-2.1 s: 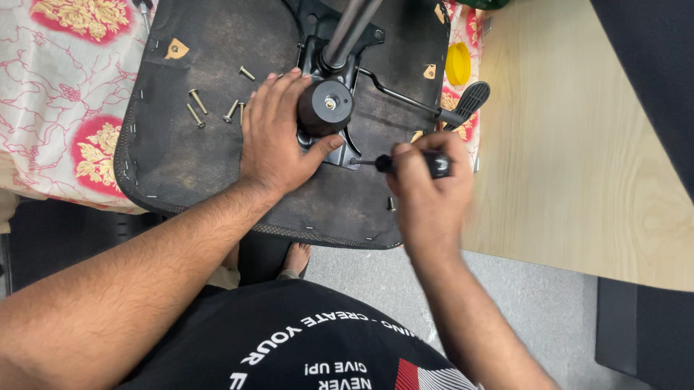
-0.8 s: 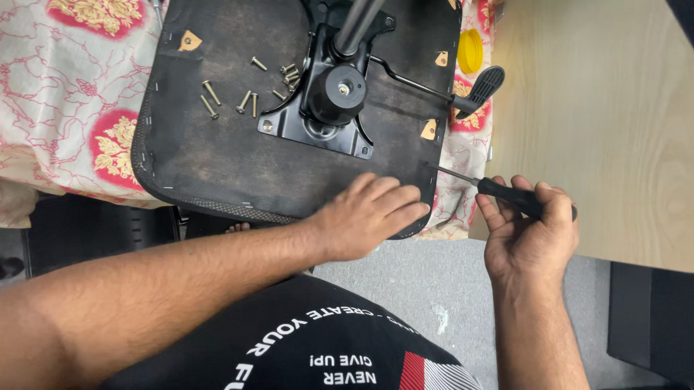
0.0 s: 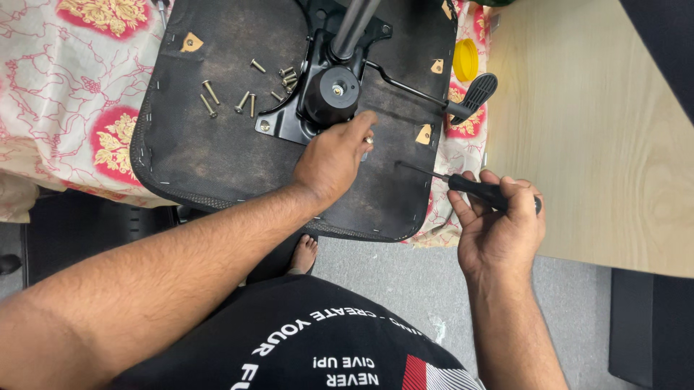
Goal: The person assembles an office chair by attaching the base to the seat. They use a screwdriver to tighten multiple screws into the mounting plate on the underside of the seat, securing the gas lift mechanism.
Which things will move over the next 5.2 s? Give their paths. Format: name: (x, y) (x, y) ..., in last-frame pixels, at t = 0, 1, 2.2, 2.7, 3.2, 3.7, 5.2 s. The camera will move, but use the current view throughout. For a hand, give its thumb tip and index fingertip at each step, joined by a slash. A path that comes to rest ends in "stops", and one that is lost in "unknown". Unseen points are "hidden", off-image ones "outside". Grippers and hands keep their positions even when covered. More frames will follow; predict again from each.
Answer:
black-handled screwdriver: (464, 184) (440, 160) (410, 140) (404, 132) (397, 127) (417, 149) (432, 173)
silver screw: (369, 140) (361, 149) (359, 150) (359, 151) (360, 152) (365, 162) (360, 151)
left hand: (371, 145)/(373, 121) (362, 153)/(360, 146) (363, 154)/(359, 140) (361, 156)/(358, 142) (358, 157)/(360, 140) (360, 166)/(369, 147) (356, 155)/(361, 146)
right hand: (509, 183)/(514, 182) (472, 151)/(488, 144) (419, 129)/(441, 101) (415, 104)/(430, 95) (429, 95)/(412, 95) (481, 109)/(460, 114) (498, 145)/(483, 143)

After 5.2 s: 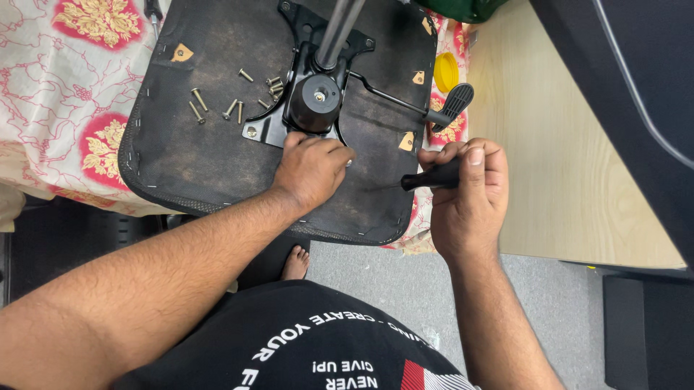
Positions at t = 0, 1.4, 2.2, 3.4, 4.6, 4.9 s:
black-handled screwdriver: (418, 181) (392, 165) (392, 141) (385, 139) (394, 173) (399, 156)
right hand: (478, 153)/(465, 152) (402, 152)/(425, 136) (403, 111)/(430, 107) (401, 142)/(412, 111) (408, 179)/(419, 162) (416, 162)/(424, 144)

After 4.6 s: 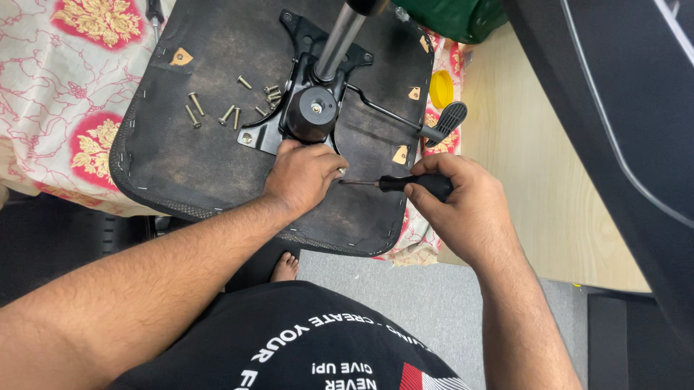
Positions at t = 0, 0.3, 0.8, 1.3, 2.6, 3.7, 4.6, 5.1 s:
black-handled screwdriver: (395, 184) (400, 167) (394, 167) (388, 164) (378, 159) (383, 160) (377, 160) (385, 166)
right hand: (408, 190)/(420, 174) (417, 174)/(425, 157) (412, 174)/(417, 152) (404, 174)/(405, 152) (391, 168)/(398, 146) (392, 161)/(408, 140) (385, 152)/(407, 146) (394, 157)/(417, 156)

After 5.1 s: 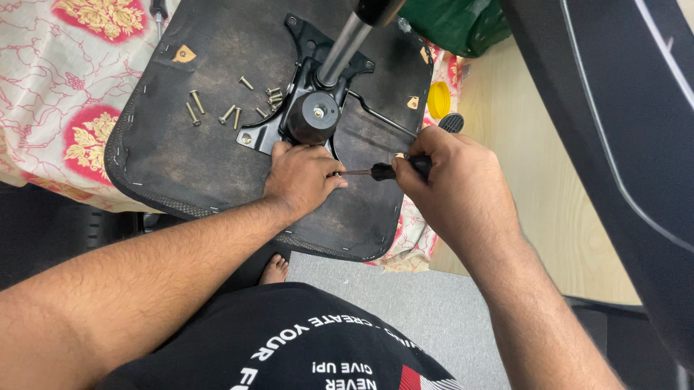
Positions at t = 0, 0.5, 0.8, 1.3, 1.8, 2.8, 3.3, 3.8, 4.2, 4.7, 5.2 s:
black-handled screwdriver: (387, 171) (381, 168) (380, 165) (398, 174) (407, 204) (388, 183) (352, 159) (298, 122) (372, 158) (380, 182) (365, 142)
silver screw: (336, 173) (335, 173) (336, 174) (335, 173) (304, 162) (305, 166) (304, 165) (300, 162) stops
left hand: (348, 186)/(340, 174) (346, 185)/(340, 173) (346, 186)/(340, 172) (346, 183)/(339, 176) (314, 169)/(310, 160) (314, 172)/(310, 164) (312, 169)/(308, 163) (310, 166)/(301, 161) stops
right hand: (396, 163)/(419, 163) (401, 181)/(403, 151) (395, 166)/(405, 150) (431, 177)/(440, 163) (435, 216)/(440, 205) (417, 191)/(422, 178) (347, 148)/(370, 135) (285, 131)/(308, 120) (382, 133)/(398, 134) (407, 175)/(415, 170) (355, 125)/(366, 117)

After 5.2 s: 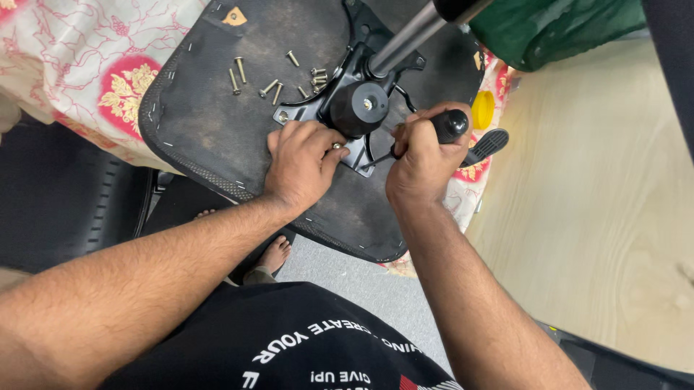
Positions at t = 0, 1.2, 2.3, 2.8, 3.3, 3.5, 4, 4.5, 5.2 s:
black-handled screwdriver: (418, 142) (449, 204) (428, 212) (425, 209) (427, 203) (423, 208) (429, 204) (432, 209) (435, 202)
silver screw: (337, 146) (344, 151) hidden hidden hidden hidden hidden (352, 156) (367, 154)
left hand: (346, 152)/(341, 148) (349, 158)/(347, 150) (345, 183)/(348, 173) (345, 184)/(348, 175) (342, 183)/(342, 176) (343, 187)/(341, 179) (341, 180)/(338, 174) (353, 160)/(357, 149) (364, 151)/(366, 150)
right hand: (411, 122)/(425, 116) (485, 200)/(492, 203) (442, 227)/(452, 219) (436, 223)/(444, 218) (429, 216)/(441, 215) (429, 220)/(442, 218) (435, 221)/(450, 217) (439, 224)/(452, 231) (446, 224)/(461, 215)

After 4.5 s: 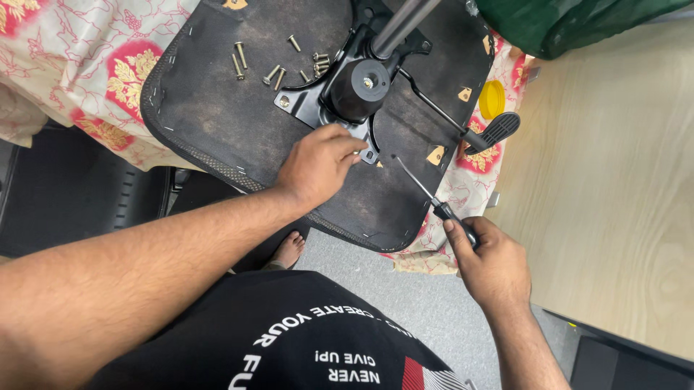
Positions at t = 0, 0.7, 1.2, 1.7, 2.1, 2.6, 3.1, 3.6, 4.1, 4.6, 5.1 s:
black-handled screwdriver: (441, 209) (446, 201) (450, 174) (435, 158) (426, 136) (448, 178) (405, 161) (408, 132) stops
silver screw: (359, 153) (375, 152) (373, 150) (373, 150) (371, 147) (371, 149) (368, 149) (370, 151) (369, 153) (368, 154) (375, 151)
left hand: (360, 157)/(365, 146) (372, 148)/(375, 147) (371, 150)/(368, 145) (372, 152)/(370, 143) (374, 151)/(370, 143) (368, 147)/(372, 143) (369, 145)/(372, 141) (369, 145)/(369, 142) (359, 142)/(365, 132) stops
right hand: (448, 224)/(462, 233) (456, 224)/(472, 215) (474, 179)/(491, 180) (459, 154)/(480, 162) (445, 139)/(454, 117) (487, 172)/(495, 175) (396, 192)/(416, 179) (372, 160)/(379, 151) (374, 158)/(376, 148) (371, 160)/(374, 155) (378, 159)/(380, 159)

